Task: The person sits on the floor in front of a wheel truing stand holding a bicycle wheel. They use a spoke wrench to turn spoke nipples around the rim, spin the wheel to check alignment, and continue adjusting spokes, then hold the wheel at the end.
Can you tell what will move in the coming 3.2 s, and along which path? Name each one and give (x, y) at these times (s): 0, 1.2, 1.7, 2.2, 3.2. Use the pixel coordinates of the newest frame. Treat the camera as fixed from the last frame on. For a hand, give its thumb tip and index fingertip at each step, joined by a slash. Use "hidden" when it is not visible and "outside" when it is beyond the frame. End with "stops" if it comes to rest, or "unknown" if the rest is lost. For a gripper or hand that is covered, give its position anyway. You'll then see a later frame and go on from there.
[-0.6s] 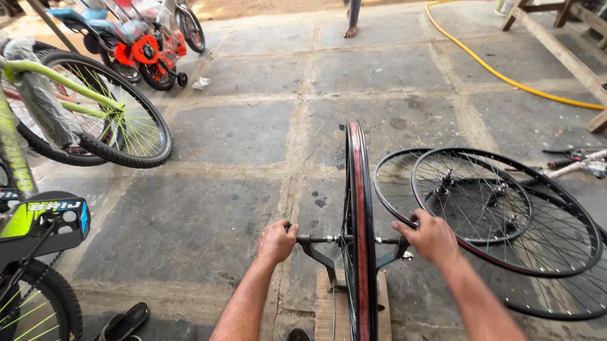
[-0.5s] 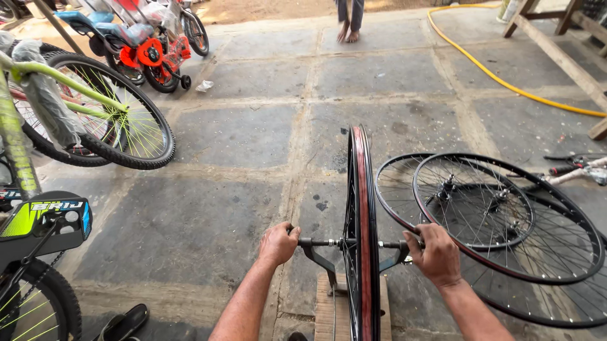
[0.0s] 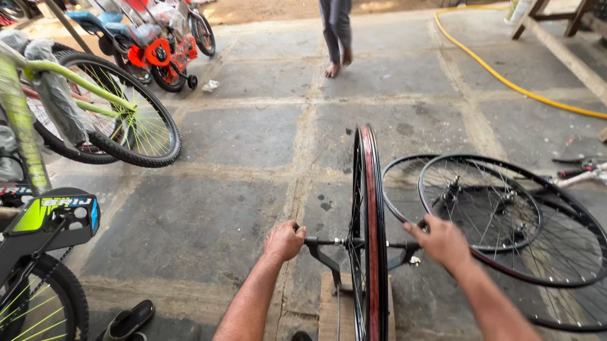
black spoked bicycle wheel with red rim tape: (369, 241) (372, 243) (373, 251) (372, 249) (352, 249)
metal wheel truing stand: (357, 264) (357, 269) (359, 273) (356, 277) (359, 279)
right hand: (408, 226)/(422, 230) (410, 230)/(423, 228) (409, 235)/(423, 235) (416, 241)/(430, 235) (440, 255)/(434, 244)

